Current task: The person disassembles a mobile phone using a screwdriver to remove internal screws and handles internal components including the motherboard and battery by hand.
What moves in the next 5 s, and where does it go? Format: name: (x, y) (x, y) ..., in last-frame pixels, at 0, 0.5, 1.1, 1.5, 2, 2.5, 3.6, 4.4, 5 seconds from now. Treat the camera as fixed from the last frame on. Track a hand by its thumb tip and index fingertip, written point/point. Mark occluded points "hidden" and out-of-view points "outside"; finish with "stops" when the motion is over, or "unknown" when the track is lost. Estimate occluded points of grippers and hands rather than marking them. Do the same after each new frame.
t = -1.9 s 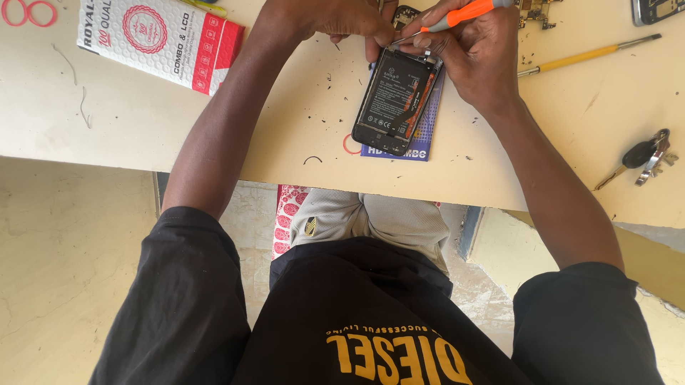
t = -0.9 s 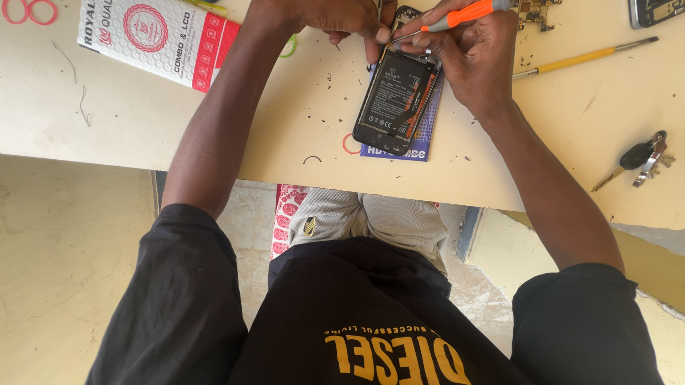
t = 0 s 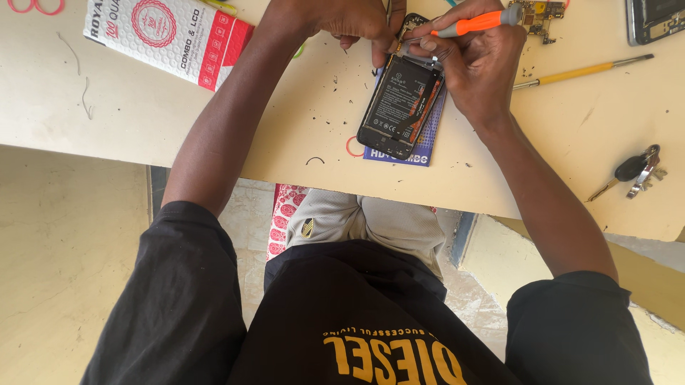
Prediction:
orange and grey screwdriver: (466, 27) (462, 30) (460, 24) (457, 21) (462, 19) (449, 18) (444, 12) (447, 15) (448, 17)
left hand: (380, 60)/(386, 41) (384, 56)/(385, 42) (386, 47)/(382, 38) (384, 47)/(379, 38) (382, 68)/(368, 48) (386, 72)/(377, 41) (379, 57)/(376, 45) (372, 59)/(380, 45) (378, 53)/(379, 46)
right hand: (429, 29)/(442, 27) (428, 32)/(437, 27) (422, 29)/(436, 24) (420, 28)/(432, 23) (422, 27)/(435, 19) (421, 25)/(422, 28) (423, 24)/(431, 15) stops

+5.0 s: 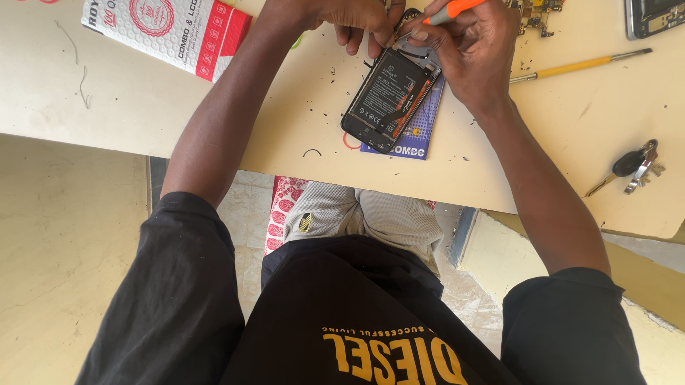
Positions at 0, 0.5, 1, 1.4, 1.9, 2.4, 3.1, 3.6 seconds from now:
left hand: (378, 48)/(379, 41) (374, 49)/(382, 40) (380, 43)/(388, 33) (384, 26)/(391, 22) outside outside/(415, 2) outside/(416, 7) outside/(417, 9)

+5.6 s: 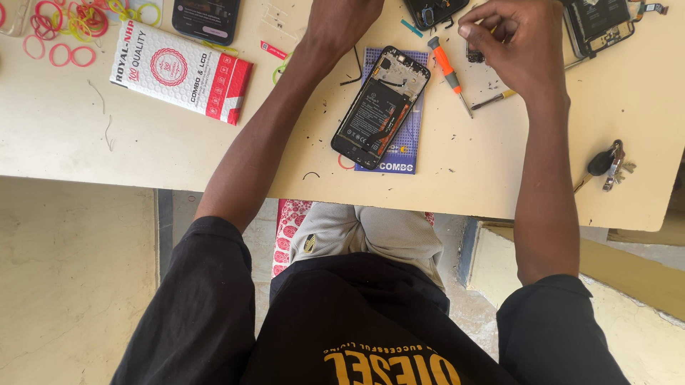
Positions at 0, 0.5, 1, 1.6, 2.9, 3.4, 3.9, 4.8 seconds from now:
phone motherboard: (476, 51) (476, 51) (476, 51) (476, 51) (489, 11) (459, 3) (437, 12) (437, 30)
right hand: (471, 29)/(468, 26) outside outside/(489, 2) (476, 2)/outside (496, 10)/outside outside (442, 22)/outside (439, 6)/outside

